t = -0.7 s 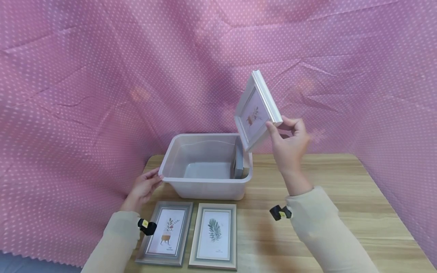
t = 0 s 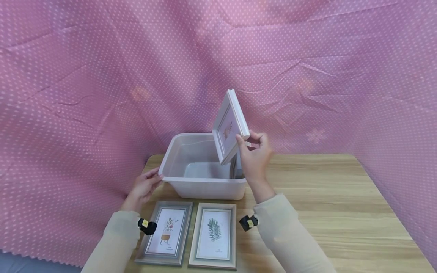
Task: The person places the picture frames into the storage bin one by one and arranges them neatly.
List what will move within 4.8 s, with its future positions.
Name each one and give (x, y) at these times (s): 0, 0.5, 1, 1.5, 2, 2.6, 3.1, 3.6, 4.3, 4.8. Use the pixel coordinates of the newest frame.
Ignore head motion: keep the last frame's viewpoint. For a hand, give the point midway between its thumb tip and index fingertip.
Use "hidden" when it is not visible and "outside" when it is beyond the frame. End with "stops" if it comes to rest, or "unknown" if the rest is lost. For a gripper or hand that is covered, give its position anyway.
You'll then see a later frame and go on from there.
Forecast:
white picture frame with deer print: (229, 127) (224, 142) (222, 150) (222, 155) (226, 155) (228, 155) stops
right hand: (240, 135) (230, 149) (224, 160) (222, 166) (224, 169) (225, 170) (228, 171) (228, 171) (233, 162) (242, 154)

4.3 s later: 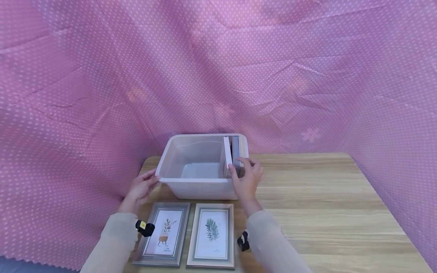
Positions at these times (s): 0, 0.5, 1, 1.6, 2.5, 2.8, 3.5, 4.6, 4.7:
left hand: (155, 172) (155, 172) (155, 173) (155, 173) (155, 173) (156, 173) (153, 176) (168, 201) (170, 201)
right hand: (230, 162) (238, 153) (248, 151) (247, 158) (245, 163) stops

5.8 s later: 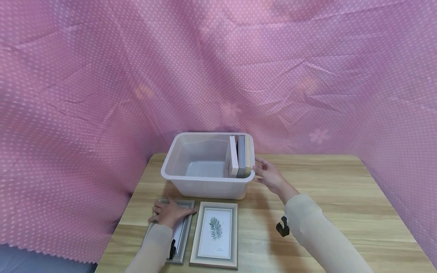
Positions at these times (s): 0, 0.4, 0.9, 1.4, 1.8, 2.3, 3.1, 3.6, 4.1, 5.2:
gray picture frame with deer print: (170, 231) (169, 231) (161, 231) (155, 223) (153, 210) (148, 190) (129, 147) (157, 135) (189, 139) (215, 153)
left hand: (178, 201) (177, 202) (172, 199) (165, 195) (159, 191) (151, 184) (135, 150) (164, 141) (194, 145) (217, 158)

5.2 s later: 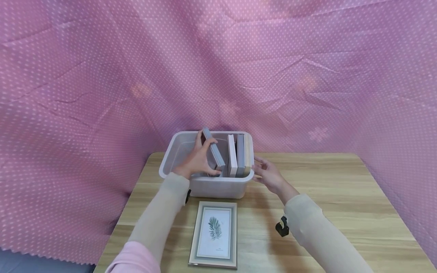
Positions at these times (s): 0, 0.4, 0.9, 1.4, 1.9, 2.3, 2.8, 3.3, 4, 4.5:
gray picture frame with deer print: (213, 152) (217, 154) (221, 154) (223, 154) (225, 155) stops
left hand: (216, 157) (218, 159) (222, 161) (224, 160) (225, 161) (226, 161) (227, 160) (221, 153) (205, 159) (201, 174)

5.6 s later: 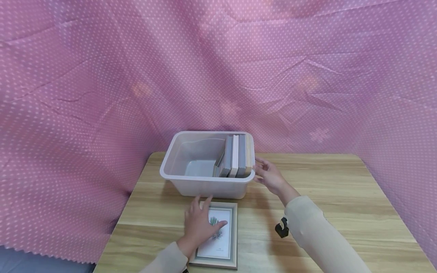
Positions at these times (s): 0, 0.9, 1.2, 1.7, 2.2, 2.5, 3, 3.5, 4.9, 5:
beige picture frame with leaf print: (216, 234) (216, 234) (216, 234) (216, 234) (214, 234) (212, 235) (211, 232) (209, 230) (185, 195) (182, 189)
left hand: (216, 207) (219, 205) (220, 204) (222, 203) (220, 204) (219, 204) (221, 203) (221, 202) (195, 187) (192, 183)

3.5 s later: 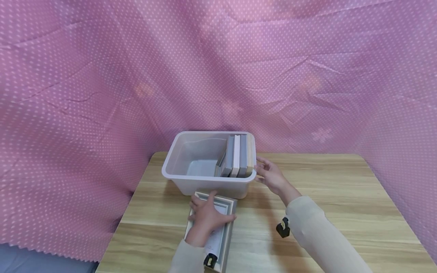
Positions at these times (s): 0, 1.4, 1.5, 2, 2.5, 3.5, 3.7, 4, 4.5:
beige picture frame with leaf print: (210, 230) (186, 195) (183, 189) (175, 165) (178, 142) (200, 144) (202, 147) (205, 150) (210, 153)
left hand: (222, 202) (196, 187) (193, 184) (185, 166) (187, 148) (203, 148) (205, 150) (207, 155) (211, 160)

